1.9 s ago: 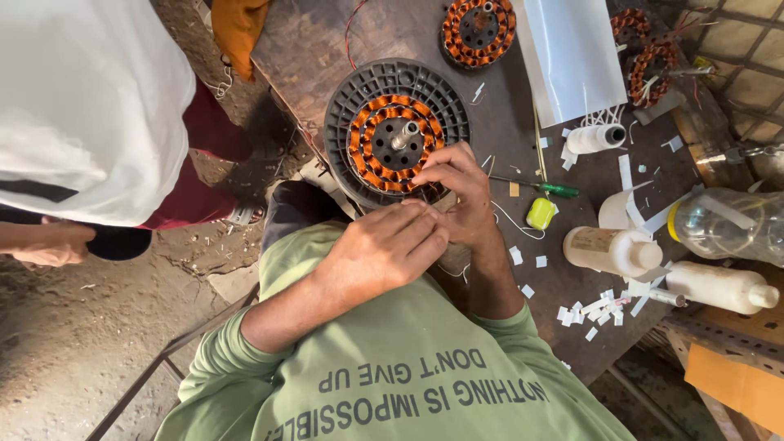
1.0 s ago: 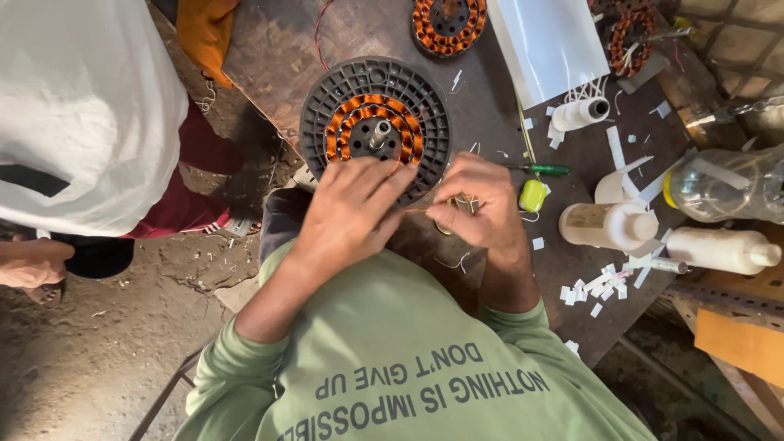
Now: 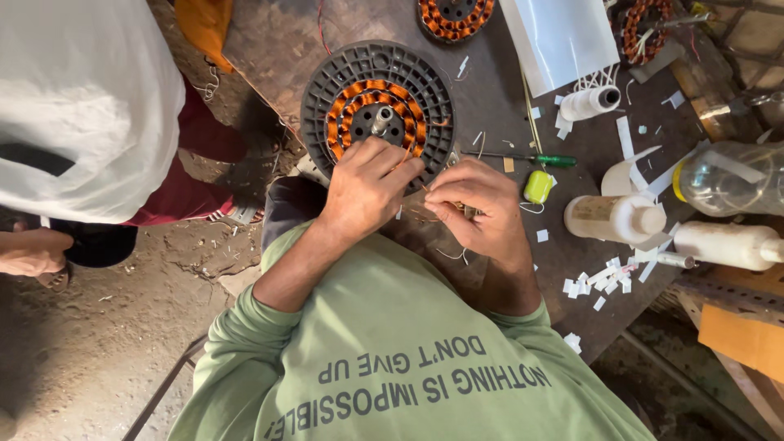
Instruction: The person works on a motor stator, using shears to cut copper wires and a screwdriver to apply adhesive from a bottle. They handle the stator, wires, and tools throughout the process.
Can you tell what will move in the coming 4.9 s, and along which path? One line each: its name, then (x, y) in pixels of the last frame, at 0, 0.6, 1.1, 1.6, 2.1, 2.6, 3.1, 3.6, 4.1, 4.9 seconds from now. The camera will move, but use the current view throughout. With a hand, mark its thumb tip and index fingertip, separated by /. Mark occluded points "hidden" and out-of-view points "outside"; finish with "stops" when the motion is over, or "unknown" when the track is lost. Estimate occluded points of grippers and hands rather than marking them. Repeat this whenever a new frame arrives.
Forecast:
copper-wound stator on black round base: (375, 125) (382, 126) (382, 126) (382, 126) (382, 126) (379, 127) (379, 120) (381, 120) (386, 119) (387, 111)
left hand: (401, 180)/(416, 163) (409, 215)/(423, 200) (411, 237)/(427, 223) (405, 238)/(418, 226) (403, 242)/(417, 228) (410, 249)/(423, 229) (424, 307)/(438, 287) (386, 186)/(394, 150) (409, 170)/(435, 138) (432, 153)/(450, 100)
right hand: (429, 202)/(432, 195) (436, 163)/(432, 143) (487, 124)/(487, 123) (505, 170)/(509, 173) (556, 165)/(559, 164) (393, 189)/(408, 162) (406, 179)/(400, 176) (421, 193)/(421, 198) (447, 180)/(442, 183) (508, 134)/(506, 129)

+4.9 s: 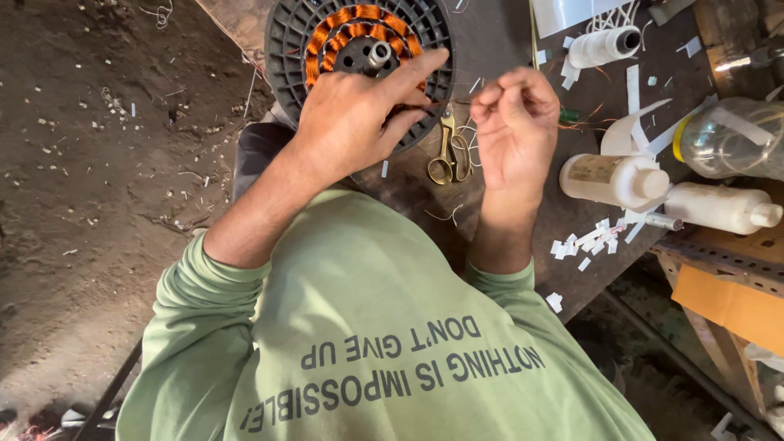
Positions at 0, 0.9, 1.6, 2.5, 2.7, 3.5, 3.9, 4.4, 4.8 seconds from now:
copper-wound stator on black round base: (365, 64) (365, 55) (358, 60) (365, 70) (362, 72) (365, 70) (372, 78) stops
left hand: (421, 115)/(442, 48) (422, 109)/(440, 57) (412, 111)/(435, 61) (410, 122)/(445, 81) (406, 130)/(442, 84) (422, 148)/(464, 126) (468, 216)/(503, 204) (468, 223)/(494, 211) (453, 228)/(472, 219)
right hand: (512, 88)/(510, 82) (575, 191)/(587, 188) (437, 114)/(438, 108) (431, 130)/(441, 130) (434, 126)/(439, 124) (480, 186)/(481, 177) (477, 208)/(496, 215) (544, 188)/(527, 169) (432, 148)/(432, 136)

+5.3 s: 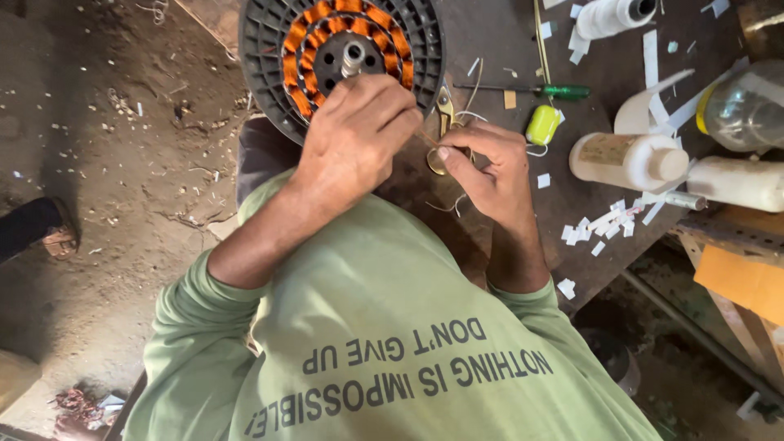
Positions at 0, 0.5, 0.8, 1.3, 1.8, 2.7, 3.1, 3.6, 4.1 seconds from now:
left hand: (399, 132)/(415, 114) (407, 132)/(417, 118) (407, 134)/(417, 123) (411, 140)/(420, 129) (454, 187)/(462, 177) (356, 169)/(305, 110) (348, 150)/(277, 39) (384, 143)/(388, 101) (371, 139)/(398, 94)
right hand: (443, 151)/(442, 143) (426, 141)/(430, 128) (432, 142)/(439, 138) (452, 162)/(453, 159) (460, 203)/(466, 198) (451, 102)/(459, 33) (398, 145)/(413, 96) (440, 134)/(446, 127) (437, 146)/(442, 138)

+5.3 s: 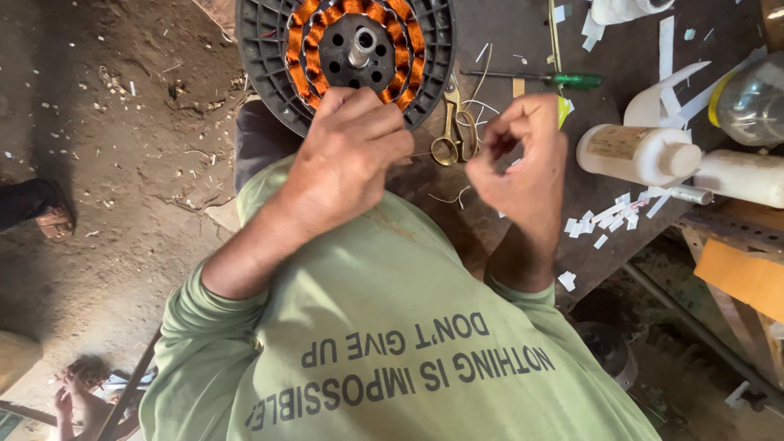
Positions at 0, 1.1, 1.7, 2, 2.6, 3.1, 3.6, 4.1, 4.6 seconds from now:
left hand: (389, 152)/(394, 158) (456, 184)/(460, 170) (424, 205)/(441, 200) (445, 190)/(459, 175) (450, 176)/(466, 159) (390, 232)/(404, 209) (450, 202)/(453, 190) (463, 203)/(462, 197) (456, 224)/(473, 206)
right hand: (481, 146)/(509, 120) (473, 169)/(477, 151) (514, 146)/(522, 139) (510, 176)/(519, 167) (429, 104)/(434, 95) (479, 62)/(471, 71) (426, 95)/(422, 96) (462, 127)/(451, 116) (466, 110)/(456, 108)

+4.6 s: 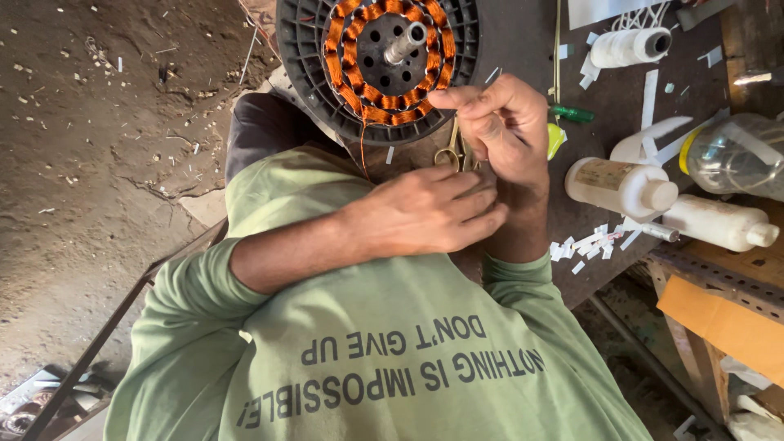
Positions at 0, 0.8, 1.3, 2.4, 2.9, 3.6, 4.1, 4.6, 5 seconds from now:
copper-wound stator on black round base: (388, 55) (383, 47) (390, 53) (383, 53) (382, 90) (383, 61) (383, 60) (386, 50) (384, 51)
left hand: (464, 225)/(484, 209) (389, 115)/(406, 101) (437, 179)/(442, 169) (399, 135)/(423, 110) (404, 170)/(421, 145) (408, 134)/(425, 110) (407, 125)/(428, 100) (413, 113)/(434, 87) (414, 109)/(435, 84)
right hand: (484, 117)/(473, 114) (451, 104)/(452, 91) (430, 126)/(435, 119) unknown

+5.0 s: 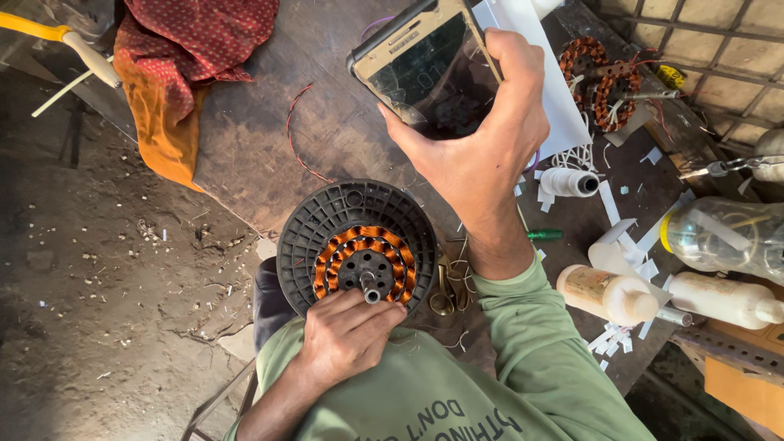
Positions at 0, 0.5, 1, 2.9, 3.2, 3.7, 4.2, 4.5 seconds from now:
copper-wound stator on black round base: (364, 269) (363, 275) (356, 285) (346, 277) (342, 243) stops
smartphone in dark case: (431, 74) (462, 96) (444, 223) (455, 231) (455, 231) (457, 202) (510, 243) (518, 276)
thin purple cable: (535, 159) (535, 159) (535, 159) hidden (542, 244) (552, 229) (612, 302) outside
left hand: (387, 321)/(400, 310) (380, 332)/(396, 322) (370, 353)/(385, 348) (388, 374)/(401, 367) (468, 305)/(492, 281) (474, 235)/(477, 186) (509, 261)/(512, 214) (523, 300)/(514, 248)
right hand: (383, 96)/(489, 38) (425, 123)/(497, 68) (447, 237)/(449, 184) (570, 155)/(568, 139) (505, 221)/(501, 207) (500, 228)/(504, 209) (541, 253)/(544, 233) (718, 344)/(748, 321)

